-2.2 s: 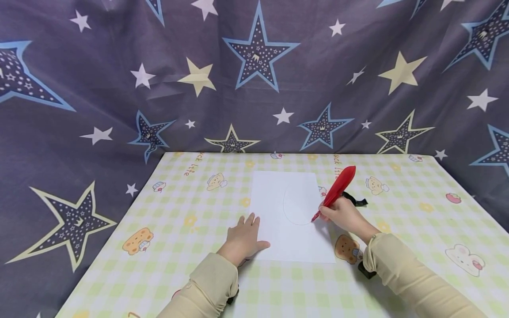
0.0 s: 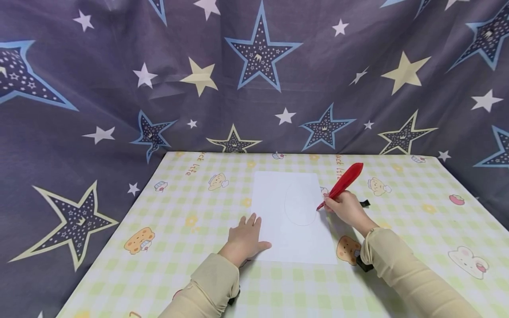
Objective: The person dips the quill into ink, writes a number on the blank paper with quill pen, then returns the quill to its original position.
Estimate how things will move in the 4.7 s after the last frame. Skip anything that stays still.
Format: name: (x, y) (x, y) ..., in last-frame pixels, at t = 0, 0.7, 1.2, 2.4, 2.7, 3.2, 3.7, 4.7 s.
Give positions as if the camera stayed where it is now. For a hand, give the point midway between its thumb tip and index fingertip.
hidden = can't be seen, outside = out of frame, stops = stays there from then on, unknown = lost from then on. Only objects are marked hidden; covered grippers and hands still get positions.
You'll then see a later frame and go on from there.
red feather quill pen: (342, 185) (340, 182) (336, 179) (331, 177) (330, 177) (327, 176) (324, 176) (319, 177)
right hand: (319, 201) (317, 198) (315, 196) (311, 192) (310, 191) (307, 191) (304, 190) (300, 192)

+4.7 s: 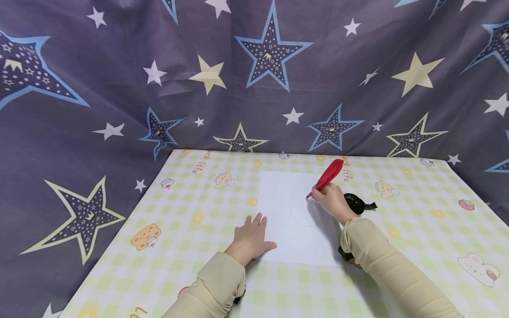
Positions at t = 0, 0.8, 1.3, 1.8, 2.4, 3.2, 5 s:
red feather quill pen: (327, 178) (323, 178) (321, 178) (318, 179) (315, 180) (312, 181) (310, 183)
right hand: (307, 193) (304, 194) (302, 195) (299, 195) (295, 195) (293, 196) (290, 199)

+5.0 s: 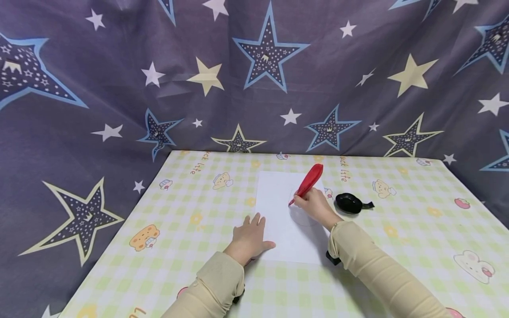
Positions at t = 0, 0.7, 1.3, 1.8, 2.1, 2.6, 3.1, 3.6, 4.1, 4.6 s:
red feather quill pen: (308, 183) (319, 176) (329, 174) (337, 174) (339, 174) (343, 176) (350, 180) (360, 181) (372, 181) (378, 191)
right hand: (288, 199) (296, 191) (304, 188) (311, 187) (312, 185) (318, 183) (329, 185) (338, 186) (345, 187) (353, 189)

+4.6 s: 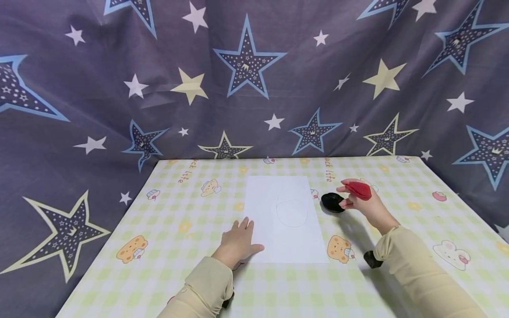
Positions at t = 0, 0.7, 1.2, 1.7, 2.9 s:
red feather quill pen: (358, 189) (368, 207) (365, 220) (366, 232) (363, 238)
right hand: (335, 188) (348, 185) (349, 196) (348, 211) (344, 218)

